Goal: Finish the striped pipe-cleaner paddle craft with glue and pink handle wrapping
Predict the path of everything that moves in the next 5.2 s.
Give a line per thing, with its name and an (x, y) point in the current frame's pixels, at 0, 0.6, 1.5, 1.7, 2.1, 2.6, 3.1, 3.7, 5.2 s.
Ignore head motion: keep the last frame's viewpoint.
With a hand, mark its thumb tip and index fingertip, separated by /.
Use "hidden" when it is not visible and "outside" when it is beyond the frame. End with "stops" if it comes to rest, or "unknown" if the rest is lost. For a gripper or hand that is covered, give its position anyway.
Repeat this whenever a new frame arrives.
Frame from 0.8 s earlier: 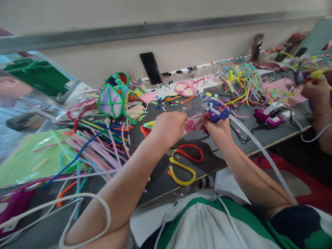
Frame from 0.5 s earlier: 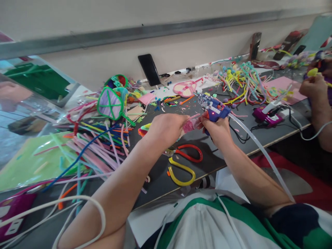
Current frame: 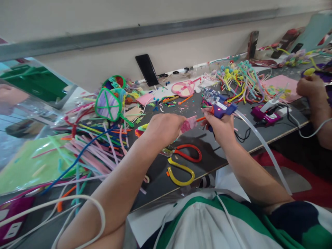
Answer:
striped pipe-cleaner paddle with orange handle: (185, 126) (173, 132) (169, 141) (168, 142) (164, 144) (158, 147) (155, 148) (138, 154) (141, 153)
blue hot glue gun: (220, 108) (212, 103) (202, 106) (199, 107) (196, 108) (195, 111) (196, 116) (172, 116) (174, 112)
long pink pipe cleaner: hidden hidden hidden (66, 167) (75, 137) (68, 112) (66, 128) (20, 146) (48, 146)
left hand: (181, 125)/(185, 121) (167, 115)/(174, 112) (163, 118)/(174, 115) (151, 117)/(167, 108) (150, 117)/(167, 113) (155, 117)/(166, 110) (152, 119)/(159, 119) (125, 126)/(134, 127) (120, 132)/(133, 126)
right hand: (208, 111)/(208, 111) (192, 109)/(195, 108) unknown

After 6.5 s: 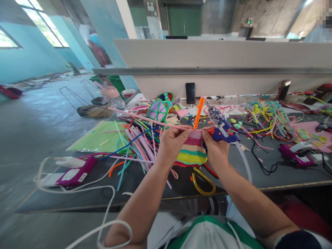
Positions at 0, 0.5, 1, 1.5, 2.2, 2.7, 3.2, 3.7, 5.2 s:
striped pipe-cleaner paddle with orange handle: (192, 149) (193, 149) (192, 149) (195, 150) (199, 151) (202, 152) stops
blue hot glue gun: (222, 129) (222, 129) (228, 152) (227, 153) (232, 157) (236, 157) (240, 156) hidden (231, 163)
long pink pipe cleaner: (150, 120) (140, 120) (127, 120) (128, 120) (123, 120) (118, 120) (116, 121) (108, 121) (129, 120)
left hand: (192, 130)/(192, 129) (192, 130)/(192, 131) (189, 130)/(190, 131) (193, 132)/(192, 132) (198, 134)/(198, 135) (201, 136)/(202, 137) (204, 138)/(203, 138) (204, 138)/(203, 139) (202, 137)/(201, 136)
right hand: (203, 132)/(203, 130) (204, 131)/(203, 131) (214, 154)/(215, 152) (214, 156)/(218, 161) (219, 157)/(224, 164) (224, 159)/(232, 167) (227, 161)/(232, 166) unknown

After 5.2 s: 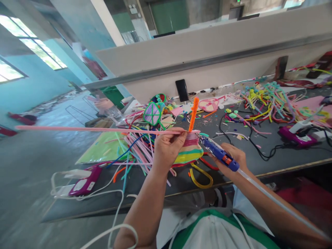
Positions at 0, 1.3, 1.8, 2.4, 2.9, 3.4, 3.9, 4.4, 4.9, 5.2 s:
striped pipe-cleaner paddle with orange handle: (189, 149) (192, 148) (192, 148) (187, 144) (172, 145) (173, 142) (173, 142) (173, 143) (175, 145) (173, 147)
blue hot glue gun: (221, 154) (228, 145) (228, 143) (229, 141) (203, 124) (206, 134) (204, 141) (204, 141) (206, 137) (211, 136)
long pink pipe cleaner: (105, 129) (121, 126) (114, 127) (128, 121) (111, 136) (118, 138) (99, 146) (78, 143) (78, 141) (101, 137)
left hand: (186, 134)/(186, 133) (188, 135)/(187, 134) (189, 135)/(188, 134) (183, 127)/(183, 127) (164, 128)/(164, 127) (164, 129)/(163, 129) (166, 130)/(166, 129) (166, 130)/(168, 129) (168, 129)/(169, 129) (165, 131)/(166, 131)

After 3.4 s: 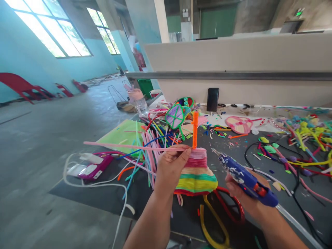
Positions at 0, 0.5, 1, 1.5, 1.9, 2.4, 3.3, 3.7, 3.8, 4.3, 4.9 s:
striped pipe-cleaner paddle with orange handle: (196, 173) (197, 175) (198, 178) (200, 181) (197, 184) outside outside outside outside outside outside
blue hot glue gun: (246, 181) (241, 191) (240, 191) (243, 185) (254, 188) outside outside outside outside outside outside
long pink pipe cleaner: (137, 147) (114, 155) (93, 149) (94, 149) (119, 147) (32, 237) (112, 179) (114, 173) (112, 172) (117, 176) (116, 176)
left hand: (190, 150)/(188, 148) (192, 154)/(192, 152) (194, 155)/(195, 154) (196, 156)/(197, 155) (193, 158)/(193, 156) outside/(171, 239) (211, 244)/(210, 240) (212, 235)/(211, 230) stops
right hand: (228, 182)/(229, 181) (224, 190)/(227, 187) (225, 189)/(228, 189) (228, 188)/(232, 190) (233, 193)/(238, 196) outside outside outside outside outside outside

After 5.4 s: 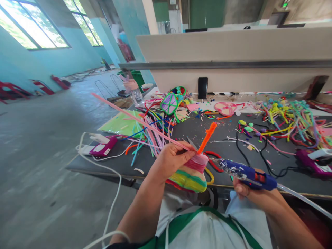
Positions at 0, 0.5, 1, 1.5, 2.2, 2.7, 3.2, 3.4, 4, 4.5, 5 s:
blue hot glue gun: (248, 176) (240, 174) (233, 172) (232, 172) (231, 172) (231, 172) (231, 172) (232, 172) (232, 173) (241, 163) (229, 155)
long pink pipe cleaner: (143, 124) (150, 125) (156, 122) (164, 126) (163, 128) (162, 127) (162, 129) (162, 129) (162, 129) (164, 132) (160, 128)
left hand: (197, 152)/(197, 153) (197, 151)/(196, 152) (198, 151)/(197, 152) (198, 150)/(196, 150) (197, 149)/(196, 151) (198, 150)/(196, 152) (196, 150)/(195, 152) (197, 150)/(195, 152) (196, 150)/(195, 152) (197, 152)/(196, 154) (202, 156)/(201, 157)
right hand: (232, 184)/(237, 188) (225, 180)/(230, 183) (221, 180)/(227, 183) (221, 178)/(227, 182) (220, 177)/(223, 176) (220, 178)/(227, 182) (220, 178)/(230, 185) (221, 178)/(229, 184) (220, 179)/(228, 184) (225, 169)/(226, 170) (214, 160)/(216, 160)

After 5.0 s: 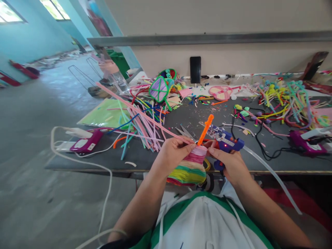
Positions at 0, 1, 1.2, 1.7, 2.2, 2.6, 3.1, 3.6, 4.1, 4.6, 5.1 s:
long pink pipe cleaner: (145, 116) (140, 116) (142, 117) (147, 123) (147, 124) (147, 123) (150, 124) (148, 124) (150, 124) (150, 125) (154, 126)

